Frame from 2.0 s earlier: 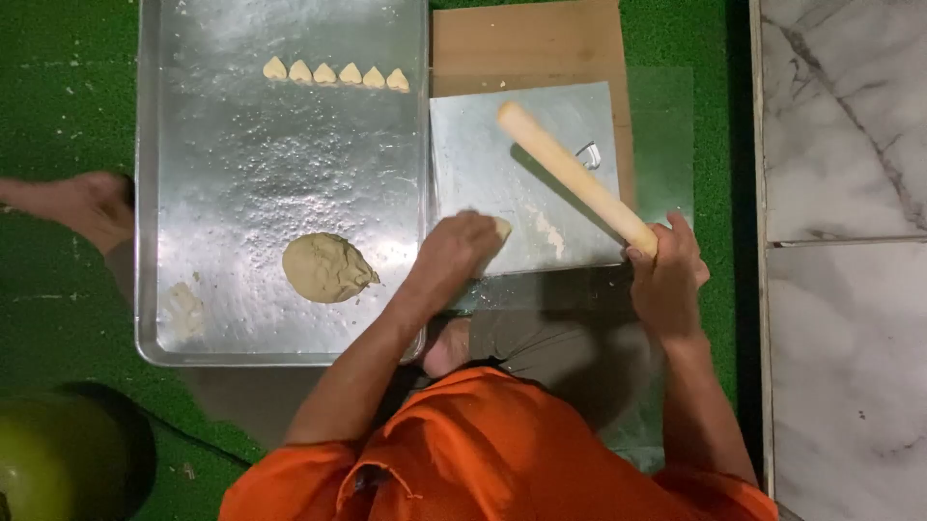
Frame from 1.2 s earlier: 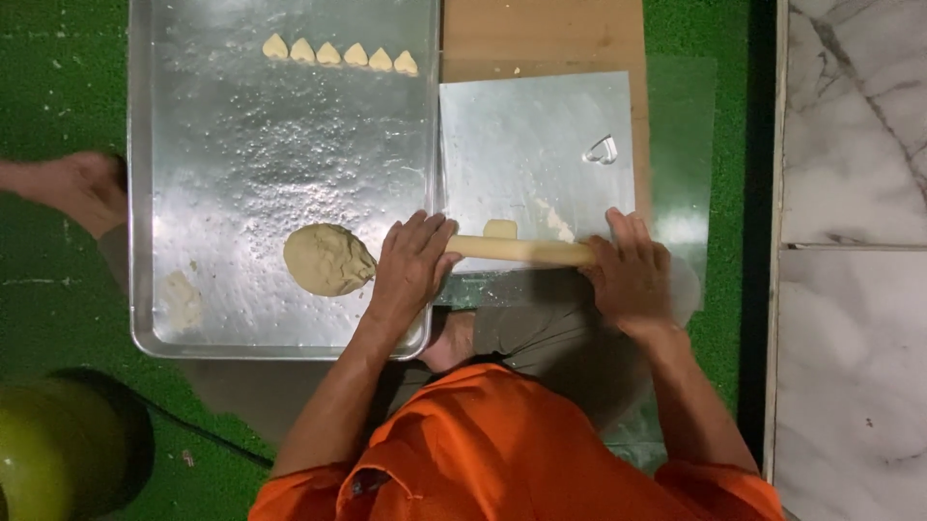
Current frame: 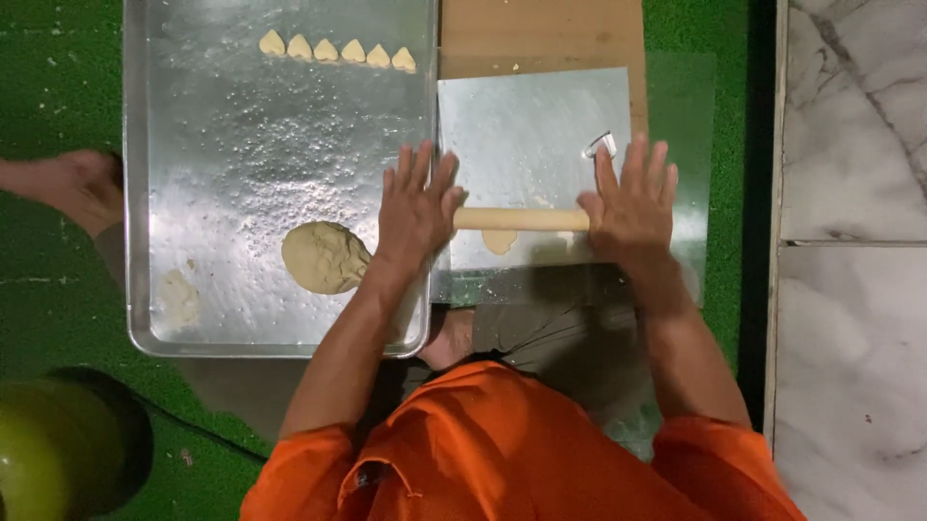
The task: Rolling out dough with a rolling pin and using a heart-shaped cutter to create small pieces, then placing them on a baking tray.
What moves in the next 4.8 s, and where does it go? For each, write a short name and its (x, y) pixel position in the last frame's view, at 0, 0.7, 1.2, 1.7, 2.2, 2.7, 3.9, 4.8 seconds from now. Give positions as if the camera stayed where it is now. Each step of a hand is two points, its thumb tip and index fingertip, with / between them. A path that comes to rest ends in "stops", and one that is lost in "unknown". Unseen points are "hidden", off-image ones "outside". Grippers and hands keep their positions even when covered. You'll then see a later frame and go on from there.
wooden rolling pin: (524, 219) (520, 239) (523, 231) (522, 228) (522, 225) (523, 276) (528, 223) (530, 276)
left hand: (461, 188)/(452, 154) (456, 238)/(439, 198) (463, 219)/(445, 183) (460, 217)/(446, 173) (461, 214)/(440, 177) (454, 292)/(448, 267) (464, 212)/(448, 183) (457, 283)/(470, 264)
right hand: (581, 193)/(603, 147) (587, 236)/(598, 194) (574, 225)/(603, 167) (576, 220)/(597, 165) (573, 218)/(601, 163) (597, 280)/(603, 255) (587, 211)/(602, 168) (581, 284)/(584, 267)

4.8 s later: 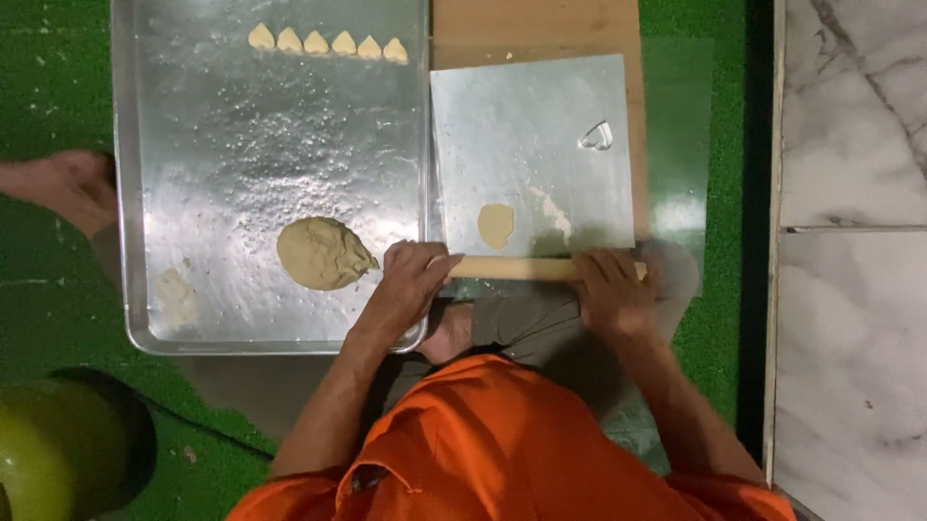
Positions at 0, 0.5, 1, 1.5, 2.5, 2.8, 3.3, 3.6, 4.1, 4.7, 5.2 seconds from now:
wooden rolling pin: (524, 268) (500, 326) (498, 321) stops
metal heart-shaped cutter: (597, 137) (597, 137) (597, 137) (593, 137) (501, 221) stops
left hand: (450, 275)/(462, 256) (439, 328)/(440, 300) (448, 302)/(442, 274) (479, 218)/(491, 198) (491, 243)/(489, 223) (488, 235)/(487, 219) (488, 233)/(485, 223) (489, 233)/(485, 225) (482, 234)/(490, 220) (489, 234)/(494, 216) (491, 235)/(492, 221)
right hand: (574, 275)/(577, 258) (542, 349)/(545, 324) (536, 320)/(541, 295) (590, 160)/(600, 134) (501, 236)/(509, 238) (499, 235)/(504, 235) (497, 234)/(504, 219) (497, 232)/(504, 218) (501, 232)/(510, 210) (499, 233)/(499, 216) (503, 232)/(504, 236)

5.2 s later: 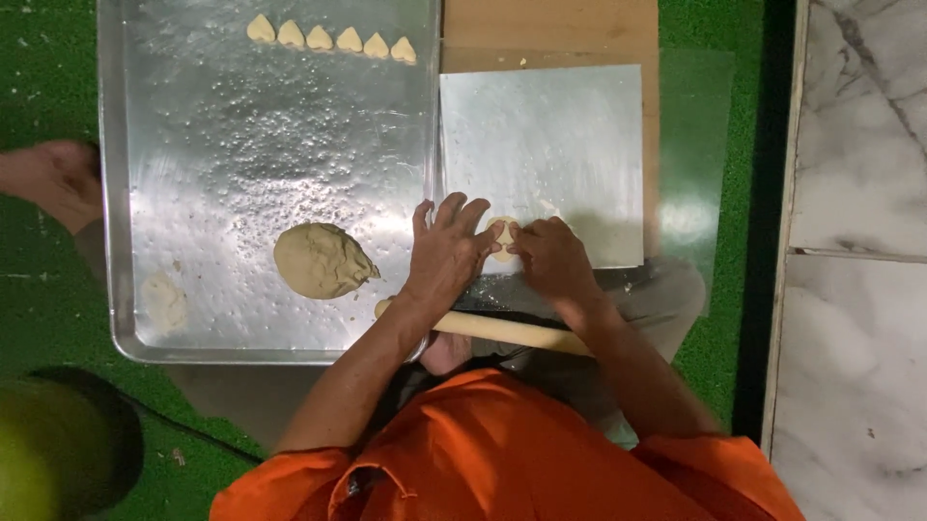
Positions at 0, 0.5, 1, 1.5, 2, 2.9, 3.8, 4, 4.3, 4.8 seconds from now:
thin dough scraps: hidden hidden hidden hidden hidden (488, 242) (479, 258) stops
left hand: (500, 244)/(501, 229) (495, 245)/(498, 227) (496, 243)/(496, 231) (492, 251)/(498, 215) (487, 254)/(495, 218) (489, 255)/(488, 221) (478, 271)/(478, 247) stops
right hand: (512, 241)/(513, 244) (504, 242)/(505, 210) (506, 244)/(524, 244) (527, 259)/(515, 252) (510, 241)/(511, 227) (509, 245)/(513, 230) (505, 250)/(502, 225) (508, 252)/(498, 218) (509, 251)/(493, 224) (508, 247)/(499, 220)

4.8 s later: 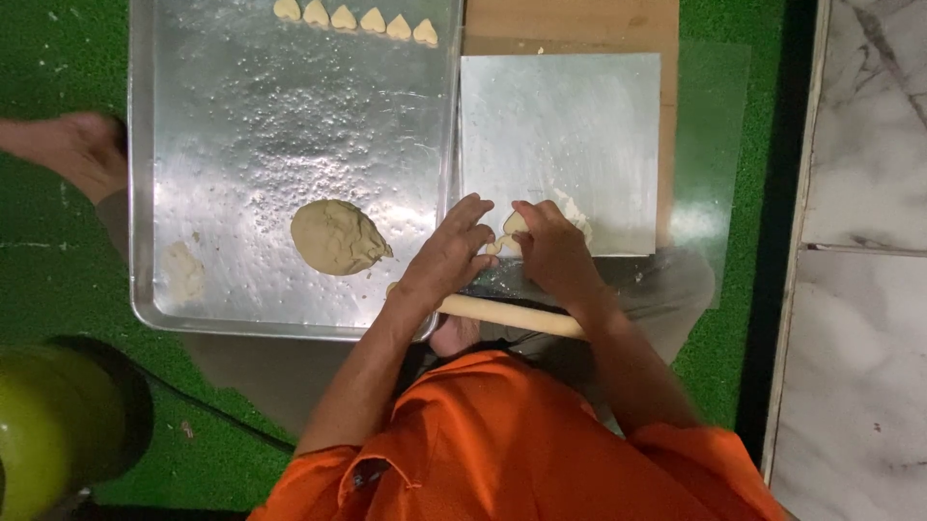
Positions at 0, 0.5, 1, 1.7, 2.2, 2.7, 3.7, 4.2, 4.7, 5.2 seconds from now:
metal heart-shaped cutter: (516, 224) (516, 225) (515, 224) (546, 201) (632, 167) (627, 160) stops
thin dough scraps: (497, 246) (497, 245) (499, 246) (508, 245) (515, 248) (516, 249) (497, 268) stops
left hand: (494, 261)/(491, 237) (491, 261)/(489, 241) (492, 264)/(487, 241) (496, 255)/(494, 243) (510, 269)/(510, 254) (507, 279)/(502, 277) (501, 248)/(506, 216) (505, 252)/(507, 221) (512, 241)/(514, 232) (498, 229)/(506, 212)
right hand: (520, 232)/(513, 205) (521, 233)/(512, 207) (519, 227)/(509, 203) (536, 205)/(542, 186) (627, 175)/(649, 148) (533, 250)/(535, 246) (512, 242)/(516, 217) (510, 241)/(519, 210) (513, 238)/(519, 213) (519, 234)/(523, 206)

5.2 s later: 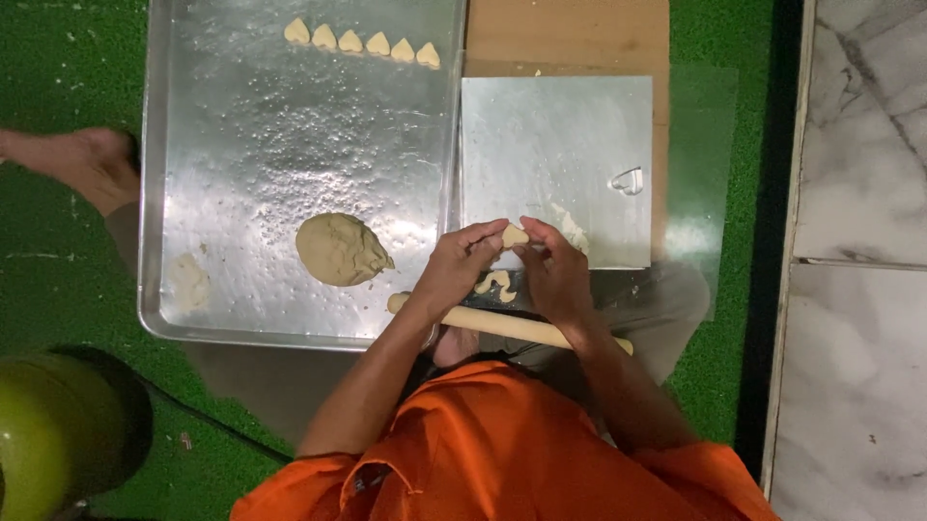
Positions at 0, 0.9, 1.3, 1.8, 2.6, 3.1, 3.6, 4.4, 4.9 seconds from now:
small flat dough piece: (514, 234) (336, 127) (275, 47) (272, 37) (275, 19) (262, 16) stops
left hand: (498, 241)/(506, 225) (344, 145)/(354, 132) (282, 62)/(275, 41) (281, 53)/(273, 33) (280, 35)/(269, 12) (215, 155)/(221, 152) (351, 199)/(360, 195) (436, 248)/(440, 223) (475, 271)/(486, 252)
right hand: (519, 246)/(523, 219) (510, 240)/(509, 225) (521, 252)/(520, 239) (522, 245)/(517, 241) (523, 245)/(520, 242) (601, 236)/(598, 228) (554, 239)/(546, 224) (538, 279)/(562, 229) (574, 240)/(579, 225)

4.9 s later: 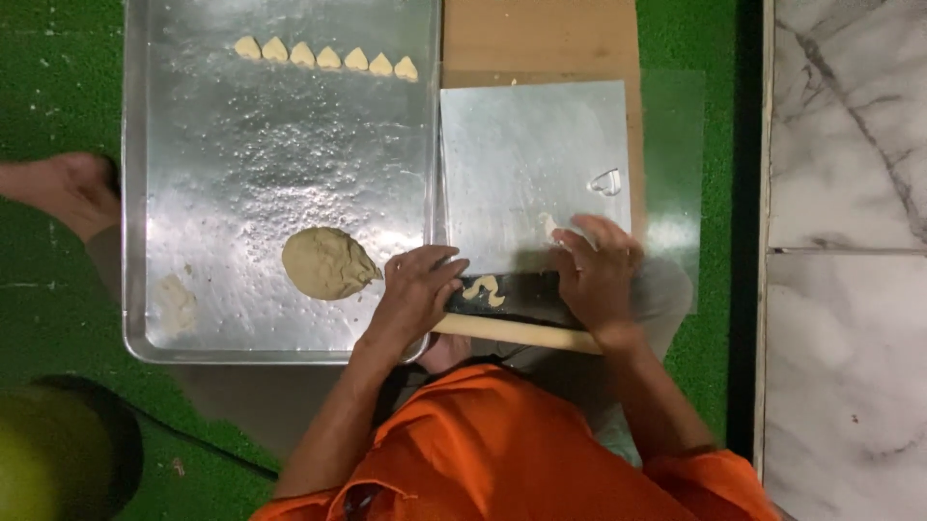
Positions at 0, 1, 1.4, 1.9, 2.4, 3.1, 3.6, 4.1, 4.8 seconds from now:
thin dough scraps: (484, 289) (458, 273) hidden hidden hidden hidden hidden hidden hidden
small dough lump: hidden hidden hidden (371, 268) (447, 271) (463, 281) (466, 260) (471, 266) (480, 273)
left hand: (457, 283)/(466, 264) (428, 286)/(444, 274) (355, 283)/(357, 247) (345, 280)/(354, 258) (367, 287)/(365, 245) (477, 285)/(469, 266) (454, 261)/(458, 247) (456, 268)/(459, 256) (474, 279)/(472, 270)
right hand: (550, 249)/(554, 234) (458, 274)/(463, 265) (368, 279)/(363, 252) (372, 273)/(374, 271) (452, 273)/(444, 258) (465, 289)/(465, 277) (464, 278)/(469, 246) (486, 260)/(477, 253) (503, 268)/(482, 252)

